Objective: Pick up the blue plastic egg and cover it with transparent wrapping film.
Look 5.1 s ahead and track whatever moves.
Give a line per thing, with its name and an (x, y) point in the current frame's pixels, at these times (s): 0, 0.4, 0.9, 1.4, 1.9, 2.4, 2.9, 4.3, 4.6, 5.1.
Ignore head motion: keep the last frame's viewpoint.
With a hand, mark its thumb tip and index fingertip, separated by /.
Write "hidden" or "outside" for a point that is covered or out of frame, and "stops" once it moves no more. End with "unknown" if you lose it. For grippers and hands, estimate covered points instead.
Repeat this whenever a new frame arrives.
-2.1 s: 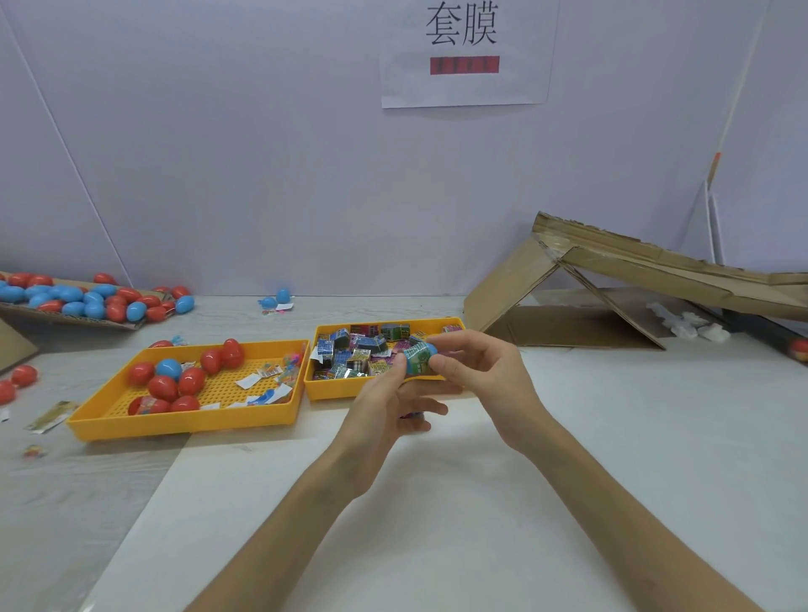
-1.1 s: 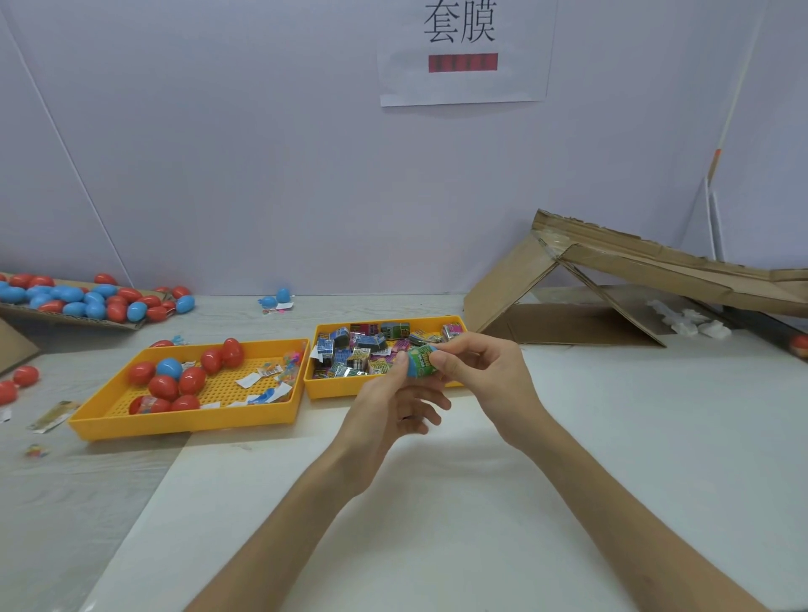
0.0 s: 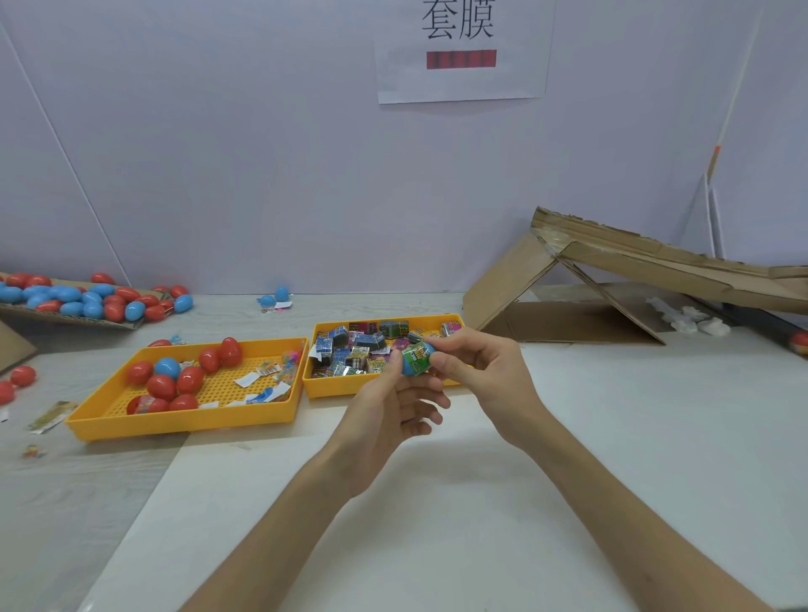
blue plastic egg: (417, 361) (419, 363) (419, 364) (419, 365) (423, 365) (416, 365) (423, 367) (794, 269) stops
left hand: (398, 345)/(445, 388) (403, 349)/(417, 409) (408, 354)/(412, 408) (407, 354)/(409, 409) (411, 352)/(412, 414) (396, 353)/(400, 415) (411, 354)/(406, 416) (420, 399)/(400, 355) (419, 414)/(410, 370) (416, 420)/(415, 383)
right hand: (434, 354)/(427, 341) (431, 354)/(427, 345) (432, 354)/(429, 349) (429, 353)/(428, 346) (421, 362)/(424, 348) (423, 363)/(423, 358) (428, 356)/(421, 352) (442, 392)/(411, 369) (421, 402)/(400, 393) (438, 399)/(425, 404)

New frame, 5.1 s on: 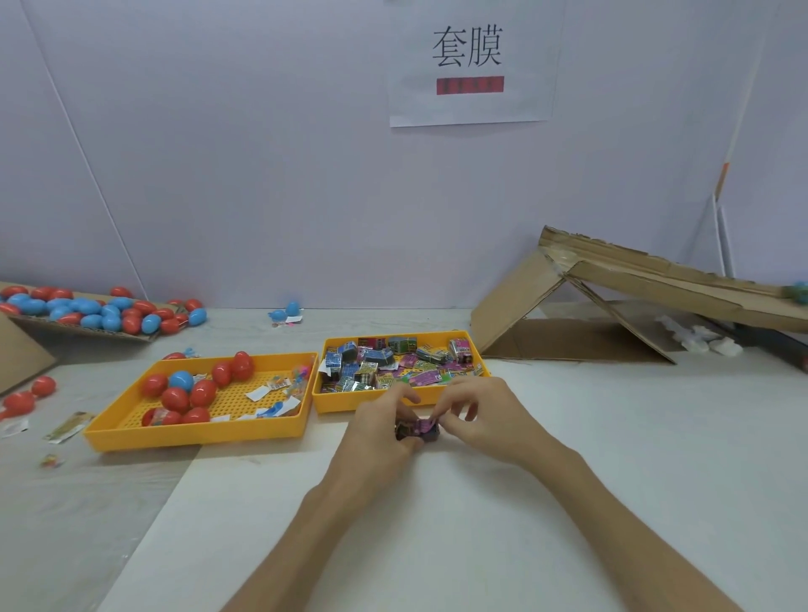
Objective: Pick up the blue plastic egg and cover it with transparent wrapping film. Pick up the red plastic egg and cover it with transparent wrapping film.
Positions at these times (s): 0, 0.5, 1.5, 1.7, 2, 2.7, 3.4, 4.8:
red plastic egg: (203, 392) (203, 392) (203, 392) (219, 384) (242, 372) (418, 387) (422, 388) (386, 403)
pink printed film sleeve: (427, 424) (456, 377) (449, 379) (448, 382) (442, 379) (447, 374) hidden (431, 390)
left hand: (424, 437)/(423, 400) (406, 394)/(406, 376) (234, 412)/(245, 395) (247, 401)/(252, 396) (272, 364)/(249, 361) (418, 395)/(420, 372) (413, 380)/(437, 378) (422, 401)/(425, 402)
right hand: (446, 416)/(433, 421) (461, 386)/(464, 385) (452, 390)/(454, 390) (449, 390)/(452, 392) (447, 377)/(442, 385) (438, 375)/(453, 379) (403, 416)/(410, 370) (433, 378)/(432, 363)

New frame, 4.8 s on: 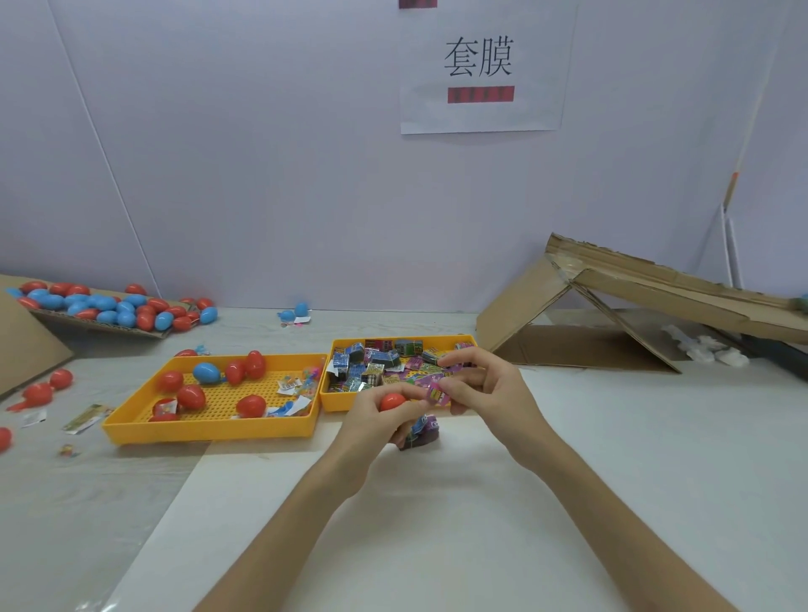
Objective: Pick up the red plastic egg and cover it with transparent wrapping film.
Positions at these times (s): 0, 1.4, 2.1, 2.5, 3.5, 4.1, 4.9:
red plastic egg: (393, 404) (388, 403) (393, 404) (389, 399) (388, 393) (395, 367) (406, 376)
pink printed film sleeve: (437, 392) (425, 397) (425, 399) (426, 386) (423, 391) (429, 376) (430, 376)
left hand: (428, 403)/(431, 404) (427, 408)/(419, 406) (425, 398)/(416, 402) (422, 392)/(418, 402) (412, 390)/(413, 397) (387, 353)/(414, 350) (398, 364)/(414, 367)
right hand: (438, 381)/(438, 366) (428, 405)/(430, 389) (429, 391)/(432, 394) (440, 389)/(430, 383) (443, 400)/(420, 383) (446, 392)/(431, 369) (445, 387)/(431, 371)

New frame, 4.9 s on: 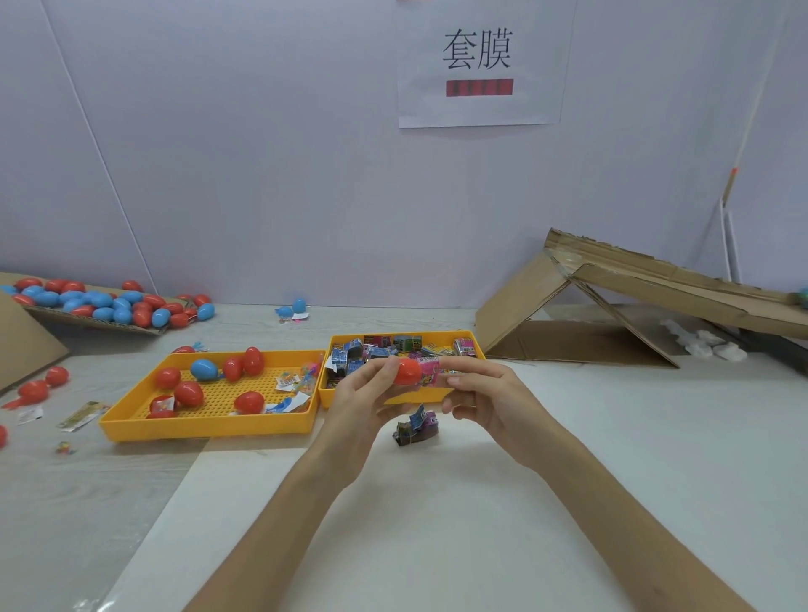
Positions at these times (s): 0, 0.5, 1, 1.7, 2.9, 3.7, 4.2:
red plastic egg: (405, 371) (407, 373) (393, 366) (410, 378) (411, 382) stops
left hand: (397, 360)/(413, 362) (402, 365)/(408, 359) (388, 358)/(399, 353) (407, 372)/(417, 366) (409, 376)/(414, 367) (414, 378)/(415, 369) (418, 383)/(415, 375)
right hand: (444, 382)/(430, 366) (444, 374)/(427, 364) (442, 373)/(441, 360) (432, 380)/(429, 369) (431, 387)/(428, 377) (428, 387)/(428, 384) (428, 388)/(430, 386)

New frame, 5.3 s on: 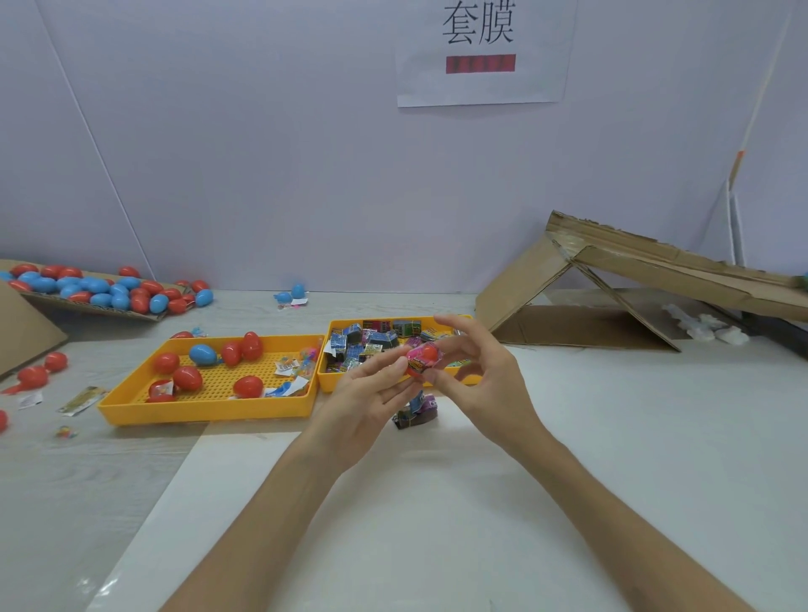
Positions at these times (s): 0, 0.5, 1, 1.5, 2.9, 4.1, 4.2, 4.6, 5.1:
red plastic egg: (423, 358) (416, 365) (410, 364) (414, 365) (421, 363) (430, 374) (430, 378) (432, 382) (427, 365)
pink printed film sleeve: (420, 360) (422, 368) (410, 363) (414, 365) (419, 363) (428, 371) (432, 374) (435, 378) (430, 363)
left hand: (408, 358)/(420, 344) (417, 351)/(426, 349) (403, 353)/(424, 342) (408, 359)/(426, 342) (419, 370)/(432, 339) (431, 385)/(432, 345) (439, 387)/(436, 348) (434, 396)/(440, 346) (418, 368)/(427, 338)
right hand: (425, 372)/(434, 319) (423, 378)/(423, 330) (416, 375)/(412, 343) (428, 360)/(420, 336) (430, 360)/(421, 339) (432, 358)/(424, 354) (437, 358)/(428, 358) (436, 353)/(420, 364) (443, 344)/(425, 341)

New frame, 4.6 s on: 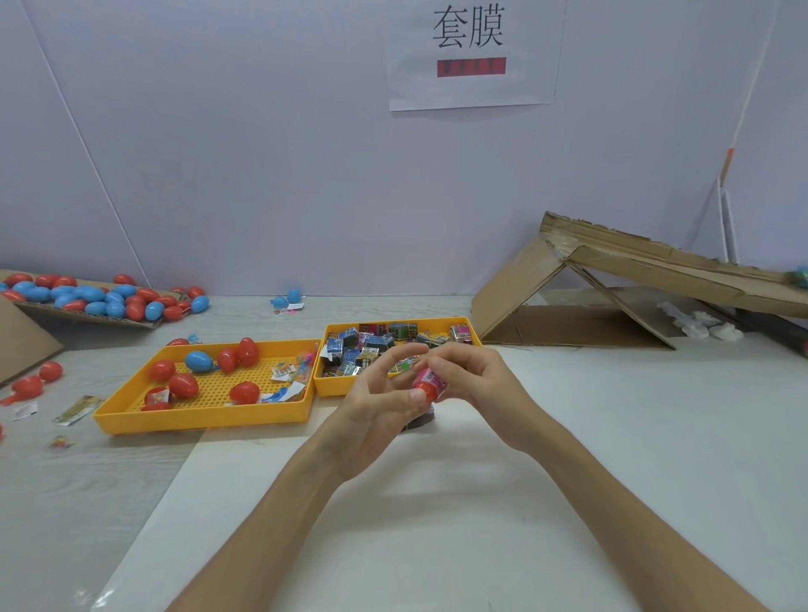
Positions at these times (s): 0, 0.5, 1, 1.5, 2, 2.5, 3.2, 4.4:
red plastic egg: (428, 385) (422, 368) (422, 366) (417, 362) (416, 361) (418, 365) stops
pink printed film sleeve: (431, 381) (426, 365) stops
left hand: (430, 398)/(435, 349) (413, 371)/(422, 341) (410, 369)/(424, 342) (409, 360)/(428, 343) (410, 356)/(429, 344) (410, 361)/(431, 351) (411, 355)/(425, 360) (415, 364)/(424, 353)
right hand: (431, 356)/(416, 366) (438, 347)/(420, 344) (437, 348)/(421, 345) (436, 355)/(427, 353) (431, 358)/(422, 355) (434, 362)/(428, 363) (425, 361)/(422, 354) (432, 363)/(433, 354)

